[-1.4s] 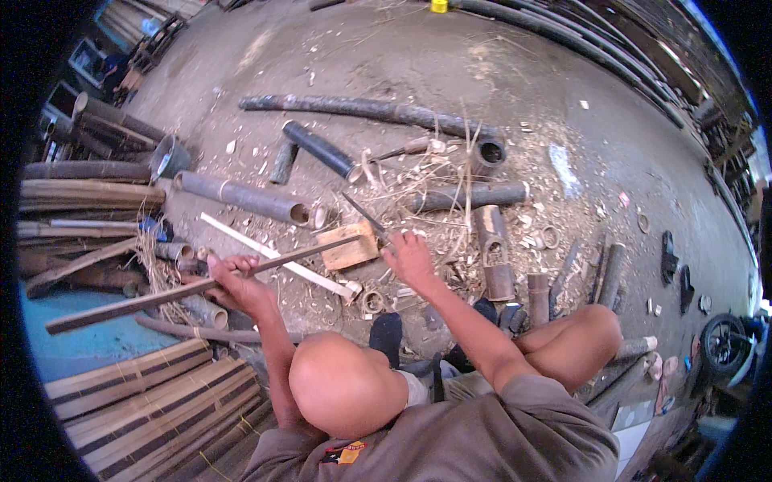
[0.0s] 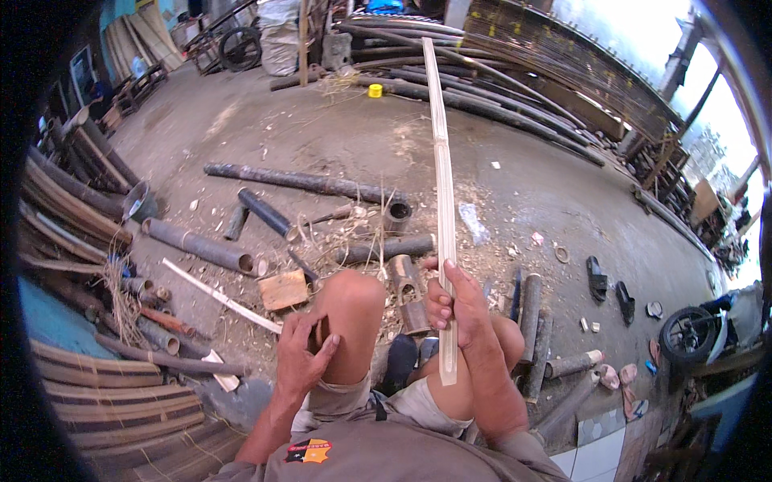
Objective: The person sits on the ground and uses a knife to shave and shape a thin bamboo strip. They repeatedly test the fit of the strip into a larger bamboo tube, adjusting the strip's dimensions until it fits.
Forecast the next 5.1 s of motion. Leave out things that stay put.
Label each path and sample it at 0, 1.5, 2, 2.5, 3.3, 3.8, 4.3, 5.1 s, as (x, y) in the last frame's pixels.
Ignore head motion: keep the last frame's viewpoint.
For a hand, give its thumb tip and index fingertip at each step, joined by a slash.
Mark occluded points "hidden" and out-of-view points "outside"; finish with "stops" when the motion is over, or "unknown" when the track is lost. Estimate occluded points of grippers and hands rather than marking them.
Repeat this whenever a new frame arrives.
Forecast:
long thin bamboo strip: (444, 211) (488, 153) (509, 200) (521, 262) (490, 266) (510, 272) (489, 272) (493, 279)
black bamboo tube: (268, 214) (268, 214) (268, 214) (268, 214) (268, 214) (268, 214) (264, 212) (291, 230)
left hand: (335, 337)/(321, 320) (330, 331)/(331, 311) (341, 338)/(338, 316) (353, 346)/(346, 330) (342, 346)/(336, 345) (314, 310)/(303, 294) (300, 236)/(290, 227) (302, 247)/(306, 247)
right hand: (449, 260)/(427, 265) (444, 233)/(458, 231) (459, 246)/(460, 236) (502, 252)/(499, 233) (503, 241)/(498, 220) (525, 249)/(515, 227) (534, 245)/(530, 230) (524, 243)/(537, 233)

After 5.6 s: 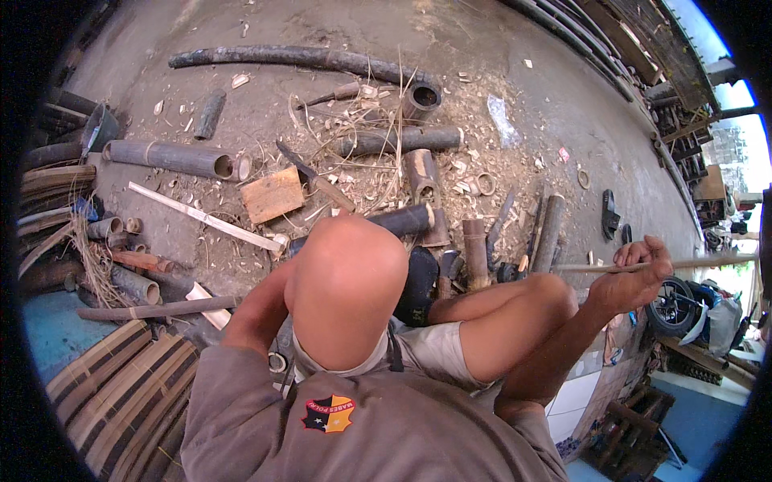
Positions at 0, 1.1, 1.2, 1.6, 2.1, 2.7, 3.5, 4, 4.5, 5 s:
long thin bamboo strip: (657, 264) (517, 225) (514, 224) (485, 214) (296, 43) (237, 109) (299, 55) (498, 4) (505, 19) (501, 23)
black bamboo tube: (386, 224) (374, 212) (371, 212) (419, 243) stops
brown bamboo piece with frayed node: (475, 255) (475, 255) (475, 255) (475, 255) (475, 255) (475, 255) (483, 237) (716, 152) hidden hidden
left hand: (388, 265)/(384, 221) (349, 231)/(345, 201) (344, 227)/(339, 195) (403, 203)/(417, 176) (338, 25)/(334, 50) (289, 114)/(298, 151) (360, 136)/(355, 137) (484, 92)/(454, 107) (481, 118)/(451, 134) (471, 119)/(450, 126)
right hand: (668, 266)/(648, 236) (546, 252)/(564, 241) (543, 249)/(559, 240) (508, 232)/(528, 224) (521, 265)/(522, 251) (379, 274)/(387, 266) (431, 275)/(446, 266) (691, 221)/(728, 220) unknown

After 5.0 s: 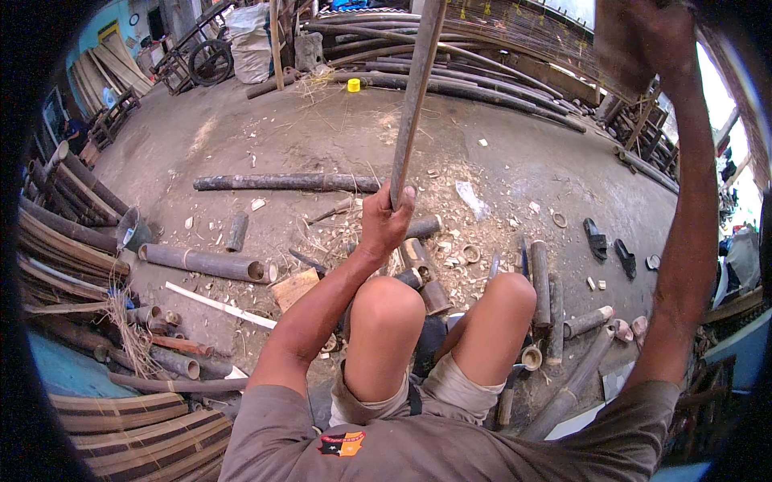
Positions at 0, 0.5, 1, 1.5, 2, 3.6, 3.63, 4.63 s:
long thin bamboo strip: (410, 127) (405, 136) (412, 153) (381, 193) (303, 156) (237, 171) (245, 162) (217, 195)
brown bamboo piece with frayed node: (627, 46) (512, 28) (611, 25) (601, 166) (522, 337) hidden hidden (489, 322)
grey bamboo tube: (419, 229) (419, 229) (419, 229) (419, 229) (419, 229) (419, 229) (419, 229) (387, 205)
left hand: (411, 190)/(402, 199) (406, 198)/(396, 204) (415, 201)/(404, 210) (388, 147)/(387, 168) (197, 50)/(225, 84) (261, 156)/(265, 166) (261, 151)/(266, 159) (204, 207)/(223, 202)
right hand: outside (551, 86)/(550, 28) (591, 82)/(601, 8) (588, 218)/(622, 186) (509, 349)/(519, 340) (500, 341)/(510, 330) (499, 340)/(510, 329) (414, 226)/(424, 230)

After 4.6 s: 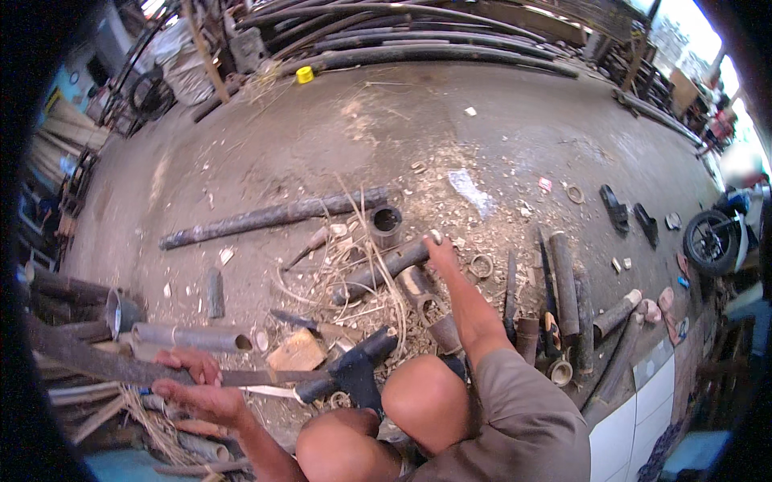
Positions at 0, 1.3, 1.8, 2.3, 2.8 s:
long thin bamboo strip: (157, 375) (170, 392) (156, 409) (162, 422) outside
grey bamboo tube: (386, 270) (488, 260) (108, 127) hidden hidden
left hand: (154, 380)/(175, 345) (196, 372)/(211, 355) (212, 378)/(235, 360) (216, 382)/(230, 362) unknown
right hand: (431, 237)/(443, 236) (469, 274)/(491, 248) unknown

